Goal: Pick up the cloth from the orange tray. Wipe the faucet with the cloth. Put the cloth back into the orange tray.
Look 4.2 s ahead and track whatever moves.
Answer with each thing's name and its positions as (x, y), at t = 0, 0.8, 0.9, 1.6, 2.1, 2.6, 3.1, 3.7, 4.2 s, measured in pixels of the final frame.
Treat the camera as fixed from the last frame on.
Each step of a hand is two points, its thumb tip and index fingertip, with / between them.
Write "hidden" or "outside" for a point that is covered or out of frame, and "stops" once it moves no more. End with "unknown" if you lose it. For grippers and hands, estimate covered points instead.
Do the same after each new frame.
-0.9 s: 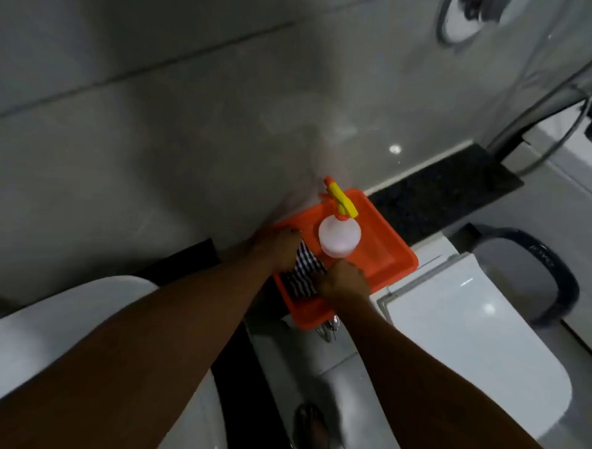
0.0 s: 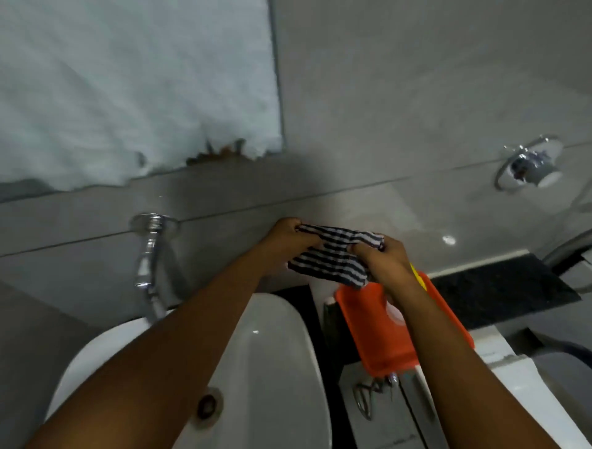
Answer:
black and white checkered cloth: (335, 253) (150, 225) (138, 236) (155, 260) (148, 319) (157, 236) (159, 276) (152, 273) (165, 342)
left hand: (324, 248)/(318, 240) (144, 225)/(148, 241) (139, 230)/(154, 240) (155, 264)/(129, 257) (148, 322)/(150, 302) (148, 233)/(155, 247) (157, 298)/(131, 284) (131, 270)/(148, 268) (130, 340)/(140, 298)
right hand: (352, 249)/(351, 249) (188, 210)/(182, 188) (212, 218)/(199, 184) (219, 237)/(205, 184) (220, 240)/(206, 186) (223, 240)/(206, 185) (218, 236)/(201, 184) (222, 235)/(204, 185) (178, 339)/(175, 329)

